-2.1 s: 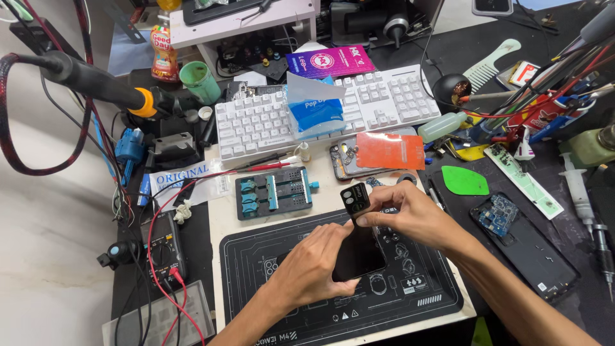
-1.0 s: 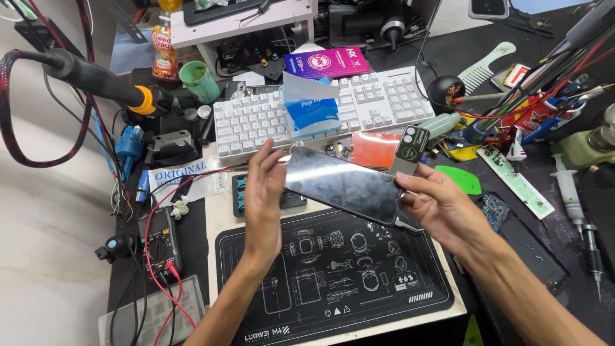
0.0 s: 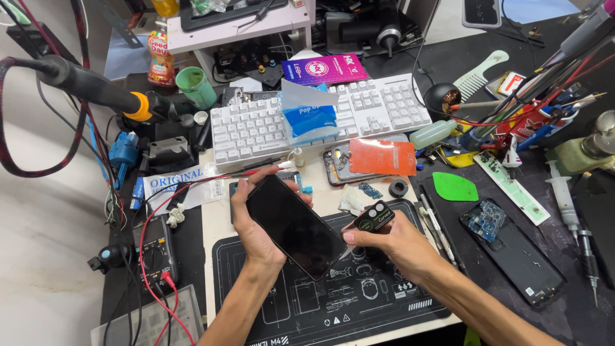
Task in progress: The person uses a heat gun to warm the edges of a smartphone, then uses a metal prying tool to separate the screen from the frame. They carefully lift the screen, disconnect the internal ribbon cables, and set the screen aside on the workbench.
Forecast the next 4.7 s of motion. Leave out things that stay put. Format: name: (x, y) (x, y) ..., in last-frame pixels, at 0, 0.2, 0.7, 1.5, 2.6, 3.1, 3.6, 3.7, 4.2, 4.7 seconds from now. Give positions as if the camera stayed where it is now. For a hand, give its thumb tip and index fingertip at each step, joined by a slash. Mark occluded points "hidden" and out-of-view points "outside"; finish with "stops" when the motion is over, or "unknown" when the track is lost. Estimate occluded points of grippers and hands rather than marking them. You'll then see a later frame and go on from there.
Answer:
black smartphone frame: (295, 227) (296, 226) (299, 228) (313, 235) (309, 235) (274, 219) (277, 220) (278, 220) (288, 213) (344, 213)
phone screen with orange ribbon cable: (295, 227) (296, 226) (299, 228) (313, 235) (309, 235) (274, 219) (277, 220) (278, 220) (288, 211) (344, 213)
metal prying tool with black label: (369, 221) (370, 221) (368, 219) (365, 216) (360, 221) (349, 247) (336, 273) (333, 278) (342, 267) (414, 216)
left hand: (239, 180)/(276, 169) (240, 182)/(272, 172) (248, 182)/(279, 172) (267, 189)/(302, 178) (259, 182)/(299, 178) (212, 180)/(250, 164) (213, 183)/(250, 166) (214, 186)/(249, 167) (230, 189)/(243, 160) (308, 206)/(313, 188)
right hand: (348, 239)/(346, 231) (348, 236)/(345, 225) (346, 234)/(345, 222) (342, 230)/(340, 216) (341, 221)/(336, 224) (338, 241)/(335, 245) (323, 260)/(322, 264) (323, 262)/(322, 266) (335, 251)/(335, 255) (400, 224)/(390, 219)

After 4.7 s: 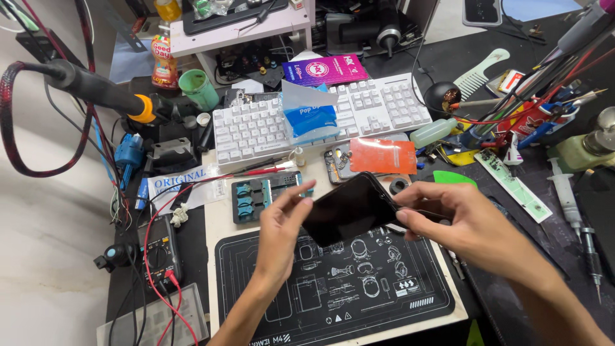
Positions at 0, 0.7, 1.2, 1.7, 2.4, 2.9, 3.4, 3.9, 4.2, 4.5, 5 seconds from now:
black smartphone frame: (346, 210) (325, 228) (318, 224) (316, 222) (314, 223) (315, 224) (316, 221) (319, 222) (321, 221) (323, 222) (327, 216)
phone screen with orange ribbon cable: (346, 210) (323, 231) (318, 225) (315, 223) (314, 224) (314, 225) (315, 222) (319, 222) (321, 221) (323, 222) (326, 217)
metal prying tool with black label: (415, 211) (343, 239) (341, 225) (337, 229) (336, 239) (344, 222) (367, 243) (412, 207) (410, 212) (405, 208) (405, 208)
left hand: (310, 202)/(315, 185) (346, 240)/(311, 203) (338, 239)/(312, 204) (326, 240)/(326, 207) (316, 240)/(323, 207) (315, 241)/(325, 207) (318, 237)/(323, 205) (349, 236)/(329, 202) (351, 235)/(332, 202) (352, 234)/(332, 202) (360, 235)/(349, 208)
right hand: (402, 220)/(392, 215) (343, 236)/(339, 215) (357, 246)/(353, 225) (352, 249)/(352, 234) (348, 259)/(353, 252) (360, 244)/(362, 233) (378, 253)/(382, 247) (405, 220)/(408, 195) (404, 220)/(411, 192) (399, 223)/(406, 196) (395, 232)/(391, 209)

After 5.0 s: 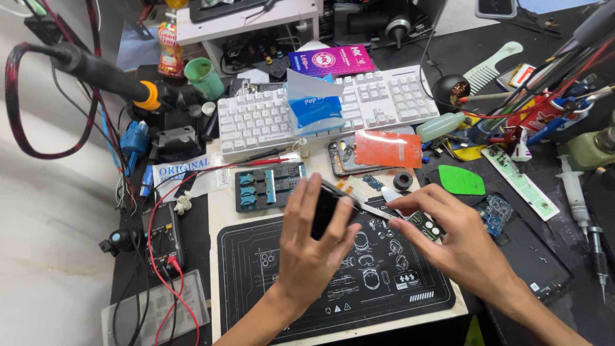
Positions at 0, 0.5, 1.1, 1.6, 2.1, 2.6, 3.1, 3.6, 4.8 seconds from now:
black smartphone frame: (328, 210) (356, 236) (344, 229) (340, 230) (339, 228) (341, 229) (337, 243) (338, 239) (335, 245)
phone screen with orange ribbon cable: (327, 211) (356, 236) (344, 230) (340, 231) (339, 229) (341, 229) (337, 243) (338, 239) (335, 244)
left hand: (361, 229)/(350, 202) (376, 249)/(415, 258) (371, 261)/(394, 255) (370, 257)/(394, 253) (363, 252)/(390, 247) (367, 251)/(389, 243) (368, 262)/(394, 246) (358, 258)/(381, 247) (346, 271)/(350, 226)
right hand: (396, 226)/(393, 204) (410, 238)/(405, 210) (395, 230)/(397, 223) (391, 223)/(396, 215) (404, 226)/(409, 202) (400, 263)/(380, 208) (390, 273)/(377, 218) (380, 268)/(368, 212) (368, 272)/(366, 220)

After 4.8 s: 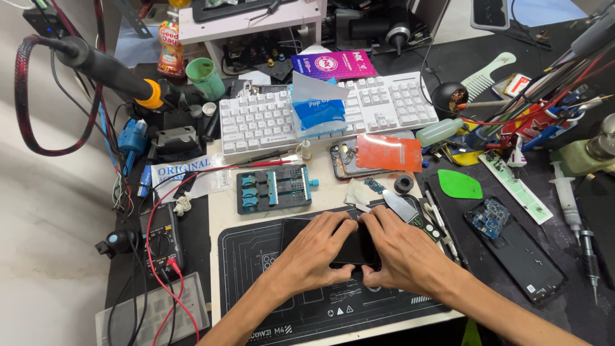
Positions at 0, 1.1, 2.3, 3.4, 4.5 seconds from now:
left hand: (348, 270)/(352, 226) (350, 269)/(353, 223) (351, 271)/(366, 233) (351, 272)/(362, 223) (309, 270)/(312, 209)

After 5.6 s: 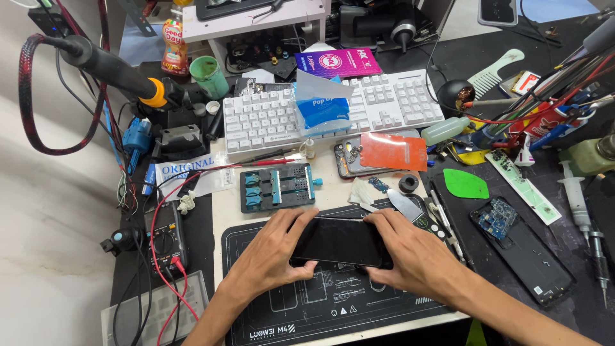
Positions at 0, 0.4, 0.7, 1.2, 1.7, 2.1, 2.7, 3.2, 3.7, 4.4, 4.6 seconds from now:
black smartphone frame: (339, 243) (341, 242) (338, 251) (340, 242) (339, 246) (338, 245) (346, 245) (357, 230) (347, 226) (334, 239) (334, 241)
phone screen with orange ribbon cable: (339, 241) (341, 239) (345, 230) (341, 237) (341, 244) (341, 242) (346, 242) (368, 230) (365, 233) (351, 227) (351, 230)
left hand: (313, 268)/(314, 208) (313, 270)/(315, 211) (313, 269)/(315, 206) (312, 269)/(315, 205) (310, 271)/(314, 202) (310, 271)/(314, 202) (318, 274)/(313, 205) (356, 259)/(332, 177) (357, 255)/(345, 192) (331, 245)/(338, 200) (329, 247)/(338, 207)
right hand: (370, 271)/(367, 217) (370, 268)/(366, 214) (372, 256)/(366, 204) (367, 267)/(365, 207) (364, 277)/(364, 219) (366, 275)/(363, 216) (373, 275)/(363, 212) (367, 270)/(366, 214) (363, 280)/(358, 210) (367, 275)/(365, 210) (370, 275)/(365, 212)

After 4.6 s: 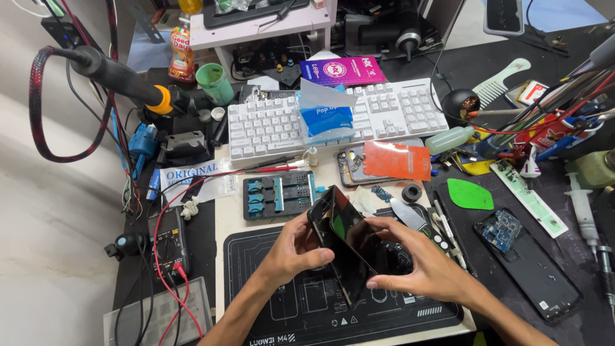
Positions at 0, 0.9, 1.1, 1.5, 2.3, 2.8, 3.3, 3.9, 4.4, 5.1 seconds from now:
black smartphone frame: (334, 249) (329, 227) (322, 224) (324, 226) (325, 230) (322, 227) (325, 230) (317, 233) (325, 259) (339, 275)
phone screen with orange ribbon cable: (352, 238) (355, 226) (359, 224) (361, 220) (372, 207) (386, 194) (396, 193) (414, 191) (396, 211) (391, 216)
left hand: (329, 256)/(338, 214) (341, 239)/(324, 197) (336, 240)/(327, 197) (333, 240)/(324, 196) (318, 227)/(296, 171) (315, 224)/(295, 172) (316, 226)/(302, 173) (296, 201)/(338, 206) (330, 229)/(341, 221) (339, 244)/(337, 233)
right hand: (370, 284)/(366, 220) (363, 284)/(370, 223) (365, 278)/(373, 218) (368, 275)/(374, 219) (378, 261)/(375, 218) (390, 242)/(386, 205) (403, 243)/(385, 202) (433, 206)/(392, 196) (411, 222)/(393, 194) (402, 240)/(392, 198)

